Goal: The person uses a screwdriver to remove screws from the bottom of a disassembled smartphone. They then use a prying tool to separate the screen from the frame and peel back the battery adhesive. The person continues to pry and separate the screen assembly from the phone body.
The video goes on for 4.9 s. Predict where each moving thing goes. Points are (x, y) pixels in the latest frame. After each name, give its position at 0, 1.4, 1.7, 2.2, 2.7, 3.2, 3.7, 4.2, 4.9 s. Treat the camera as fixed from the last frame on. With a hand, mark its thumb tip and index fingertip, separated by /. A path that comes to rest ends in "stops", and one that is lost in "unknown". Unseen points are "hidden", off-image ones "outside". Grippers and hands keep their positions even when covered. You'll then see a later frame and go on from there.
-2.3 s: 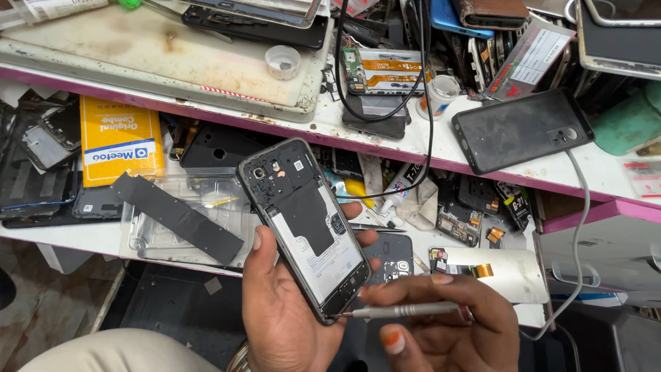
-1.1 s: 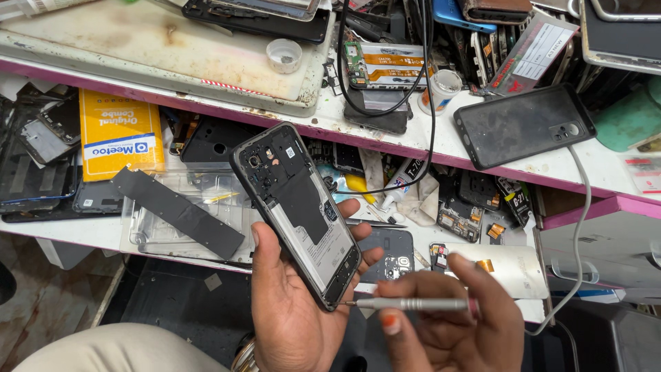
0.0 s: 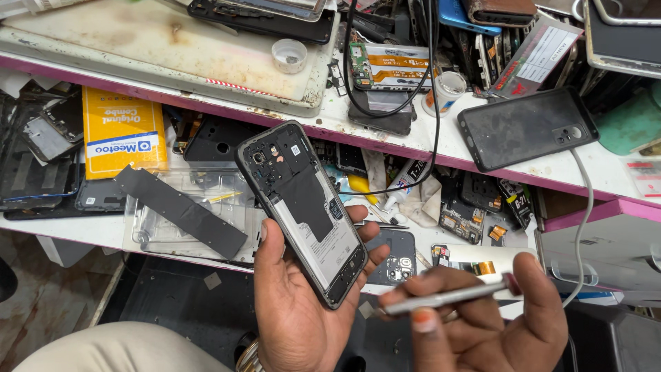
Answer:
black smartphone with back cover removed: (303, 214) (337, 222) (350, 216) (354, 216) (311, 217) (314, 219) (315, 222) (316, 227) (312, 228)
silver precision screwdriver with red cap: (446, 298) (385, 317) (383, 320) (378, 326) (436, 271) (409, 253) (502, 323) (444, 322) (438, 322)
left hand: (260, 228)/(328, 194) (314, 256)/(336, 195) (329, 271)/(341, 189) (329, 272)/(346, 194) (250, 229)/(343, 195) (245, 227)/(348, 194) (251, 241)/(346, 201) (261, 249)/(352, 211) (261, 248)/(345, 209)
right hand: (424, 306)/(522, 269) (357, 327)/(431, 235) (363, 326)/(419, 235) (367, 335)/(406, 254) (424, 278)/(468, 215) (392, 263)/(423, 205) (482, 308)/(466, 285) (527, 300)/(427, 303) (445, 325)/(498, 283)

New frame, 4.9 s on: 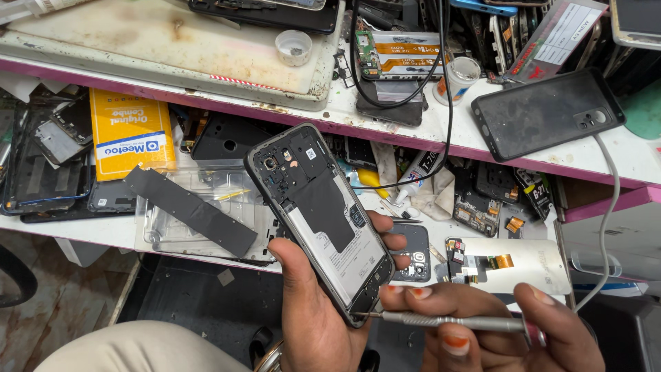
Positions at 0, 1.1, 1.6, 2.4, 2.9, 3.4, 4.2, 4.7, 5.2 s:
black smartphone with back cover removed: (320, 224) (316, 216) (323, 214) (321, 212) (321, 213) (305, 211) (298, 216) (312, 217) (315, 219)
silver precision screwdriver with red cap: (454, 322) (443, 306) (443, 302) (443, 293) (448, 294) (534, 256) (483, 235) (458, 308) (444, 310)
left hand: (267, 246)/(354, 204) (283, 250)/(351, 200) (290, 242)/(349, 195) (288, 247)/(340, 197) (293, 246)/(340, 196) (289, 242)/(321, 193) (263, 239)/(318, 190) (268, 233)/(339, 191) (275, 235)/(344, 197)
right hand: (462, 325)/(520, 281) (430, 303)/(493, 259) (434, 307)/(502, 258) (429, 302)/(498, 249) (425, 296)/(526, 244) (515, 260)/(593, 231) (445, 240)/(527, 198) (431, 309)/(546, 270) (471, 292)/(467, 277)

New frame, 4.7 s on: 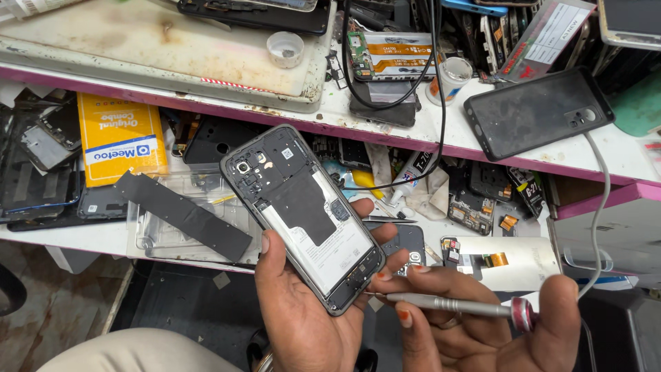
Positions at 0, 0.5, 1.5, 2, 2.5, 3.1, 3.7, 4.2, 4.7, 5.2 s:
silver precision screwdriver with red cap: (449, 305) (436, 307) (432, 288) (436, 288) (436, 289) (441, 283) (462, 279) (443, 282) (477, 277) (456, 224)
left hand: (259, 235)/(330, 192) (266, 237)/(335, 197) (274, 240)/(337, 201) (272, 236)/(337, 197) (272, 237)/(335, 196) (273, 241)/(332, 199) (274, 246)/(327, 202) (272, 242)/(334, 201) (270, 244)/(326, 202) (259, 240)/(315, 196)
right hand: (423, 307)/(534, 265) (463, 289)/(458, 274) (418, 298)/(470, 257) (414, 293)/(483, 252) (418, 293)/(494, 252) (423, 292)/(508, 242) (448, 278)/(541, 236) (431, 283)/(504, 239) (461, 277)/(558, 245) (431, 241)/(449, 199)

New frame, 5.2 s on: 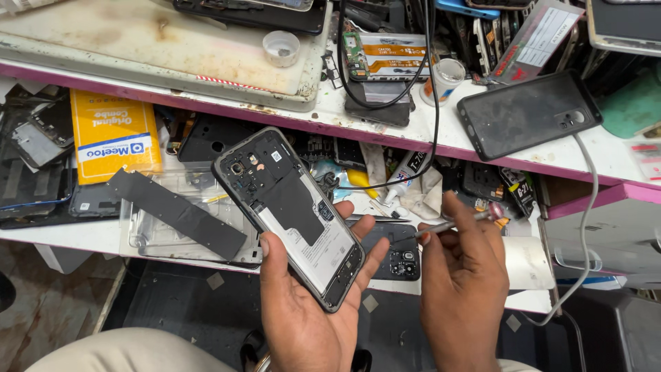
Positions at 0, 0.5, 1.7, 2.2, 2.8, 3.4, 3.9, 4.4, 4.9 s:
black smartphone with back cover removed: (289, 218) (295, 217) (309, 218) (305, 217) (310, 218) (309, 217) (307, 218) (295, 214) (292, 219)
silver precision screwdriver with red cap: (454, 223) (469, 222) (421, 276) (422, 272) (430, 268) (428, 268) (428, 265) (506, 230) (453, 226)
left hand: (257, 236)/(314, 192) (260, 235)/(319, 193) (267, 234)/(336, 195) (264, 242)/(331, 201) (270, 243)/(339, 209) (266, 236)/(335, 196) (270, 243)/(331, 202) (262, 240)/(314, 198) (258, 239)/(311, 195)
right hand: (429, 239)/(447, 198) (427, 238)/(506, 181) (392, 282)/(465, 248) (404, 280)/(459, 236) (424, 277)/(471, 226) (414, 273)/(479, 223) (409, 274)/(504, 206) (477, 239)/(540, 198) (412, 248)/(491, 186)

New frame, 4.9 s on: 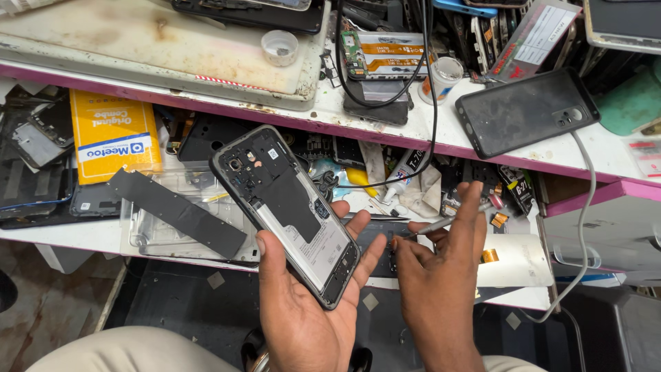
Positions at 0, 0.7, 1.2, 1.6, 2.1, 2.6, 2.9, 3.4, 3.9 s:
black smartphone with back cover removed: (286, 216) (293, 216) (290, 214) (291, 217) (282, 218) (299, 214) stops
silver precision screwdriver with red cap: (446, 221) (436, 271) (411, 288) (402, 281) (399, 285) (421, 269) (423, 267) (424, 270) (427, 263)
left hand: (252, 235)/(305, 192) (248, 238)/(319, 193) (244, 231)/(318, 191) (249, 237)/(319, 201) (237, 242)/(308, 198) (256, 236)/(324, 197) (257, 234)/(327, 195) (256, 233)/(326, 191) (262, 235)/(328, 197)
right hand: (407, 244)/(483, 181) (403, 279)/(531, 244) (388, 286)/(446, 265) (390, 287)/(432, 258) (383, 296)/(426, 276) (397, 278)/(463, 235) (407, 273)/(461, 232) (402, 278)/(462, 231) (408, 271)/(470, 222)

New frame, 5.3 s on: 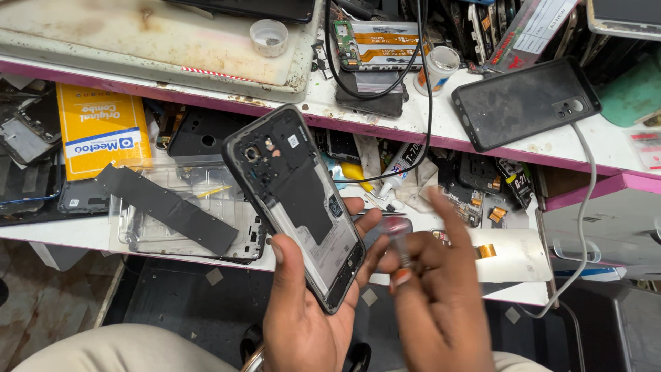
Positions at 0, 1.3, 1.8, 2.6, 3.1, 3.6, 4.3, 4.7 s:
black smartphone with back cover removed: (295, 207) (304, 207) (298, 205) (283, 206) stops
silver precision screwdriver with red cap: (404, 254) (392, 273) (393, 284) (397, 291) (441, 269) (433, 274) (428, 273) (451, 274)
left hand: (269, 244)/(327, 198) (280, 258)/(335, 200) (273, 251)/(328, 198) (253, 248)/(320, 193) (248, 246)/(312, 188) stops
right hand: (402, 272)/(445, 193) (367, 293)/(408, 207) (384, 302)/(404, 220) (380, 295)/(410, 232) (404, 299)/(435, 213) (400, 305)/(416, 222) (395, 314)/(413, 217) (477, 266)/(433, 248)

